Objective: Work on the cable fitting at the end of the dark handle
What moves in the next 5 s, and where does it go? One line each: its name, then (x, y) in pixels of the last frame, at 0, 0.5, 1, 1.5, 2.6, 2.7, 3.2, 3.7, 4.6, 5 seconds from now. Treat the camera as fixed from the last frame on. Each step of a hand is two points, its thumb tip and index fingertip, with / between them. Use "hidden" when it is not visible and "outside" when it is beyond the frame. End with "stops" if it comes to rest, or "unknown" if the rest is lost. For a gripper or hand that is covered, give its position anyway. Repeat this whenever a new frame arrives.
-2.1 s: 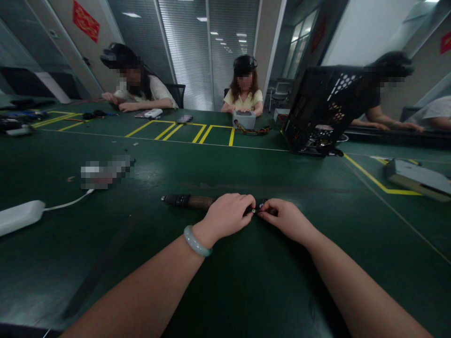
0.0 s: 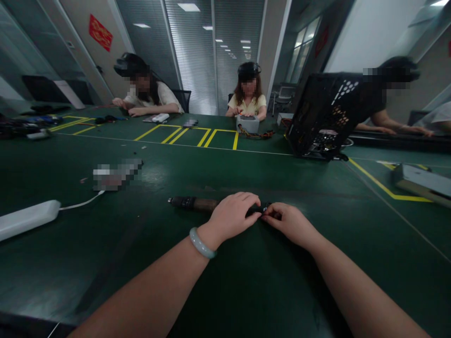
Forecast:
left hand: (259, 215)/(260, 207) (255, 217)/(258, 215) stops

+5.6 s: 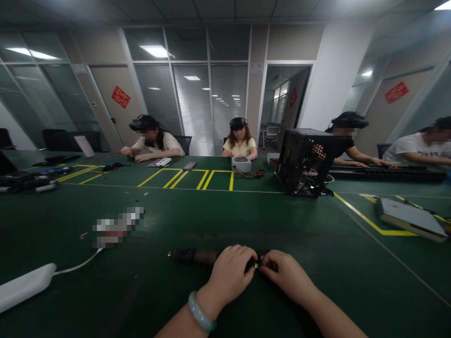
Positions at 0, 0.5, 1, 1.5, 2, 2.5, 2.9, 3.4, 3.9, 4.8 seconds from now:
right hand: (264, 268)/(266, 271) (264, 268)/(266, 271) (263, 269)/(266, 271) (263, 268)/(265, 269) (264, 268)/(265, 269) (264, 268)/(265, 269) (264, 267)/(264, 269) (263, 268)/(262, 268) (262, 266)/(261, 263) (263, 261)/(257, 260)

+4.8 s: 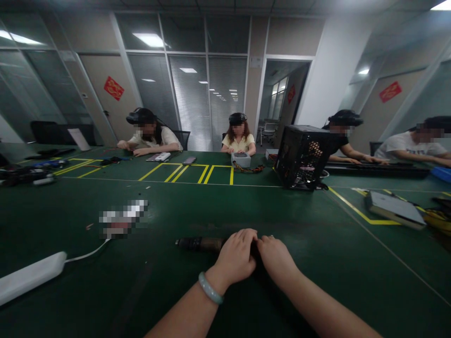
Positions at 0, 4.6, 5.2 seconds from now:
dark electric screwdriver handle: (224, 245) (290, 274) (266, 269)
left hand: (250, 255)/(258, 242) (274, 275)/(286, 264) (280, 291)/(281, 260)
right hand: (264, 247)/(258, 246) (318, 294)/(312, 270) (315, 312)/(314, 280)

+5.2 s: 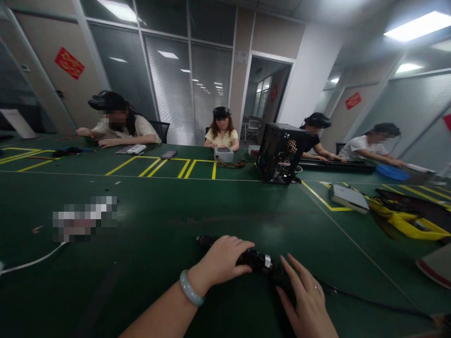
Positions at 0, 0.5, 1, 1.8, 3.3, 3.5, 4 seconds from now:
dark electric screwdriver handle: (243, 255) (235, 255) (236, 257) (197, 259) (171, 257) (175, 255) (178, 256)
black power cable: (366, 300) (366, 300) (366, 300) (366, 300) (300, 282) (302, 285) (313, 303)
left hand: (254, 273)/(256, 246) (253, 272)/(255, 253) (254, 272)/(256, 254) (212, 271)/(214, 250) (215, 265)/(217, 247) (215, 267)/(218, 248) (218, 269)/(222, 253)
right hand: (284, 287)/(284, 260) outside/(352, 314) outside (295, 307)/(284, 290) (300, 286)/(294, 277) (344, 306)/(339, 298) outside

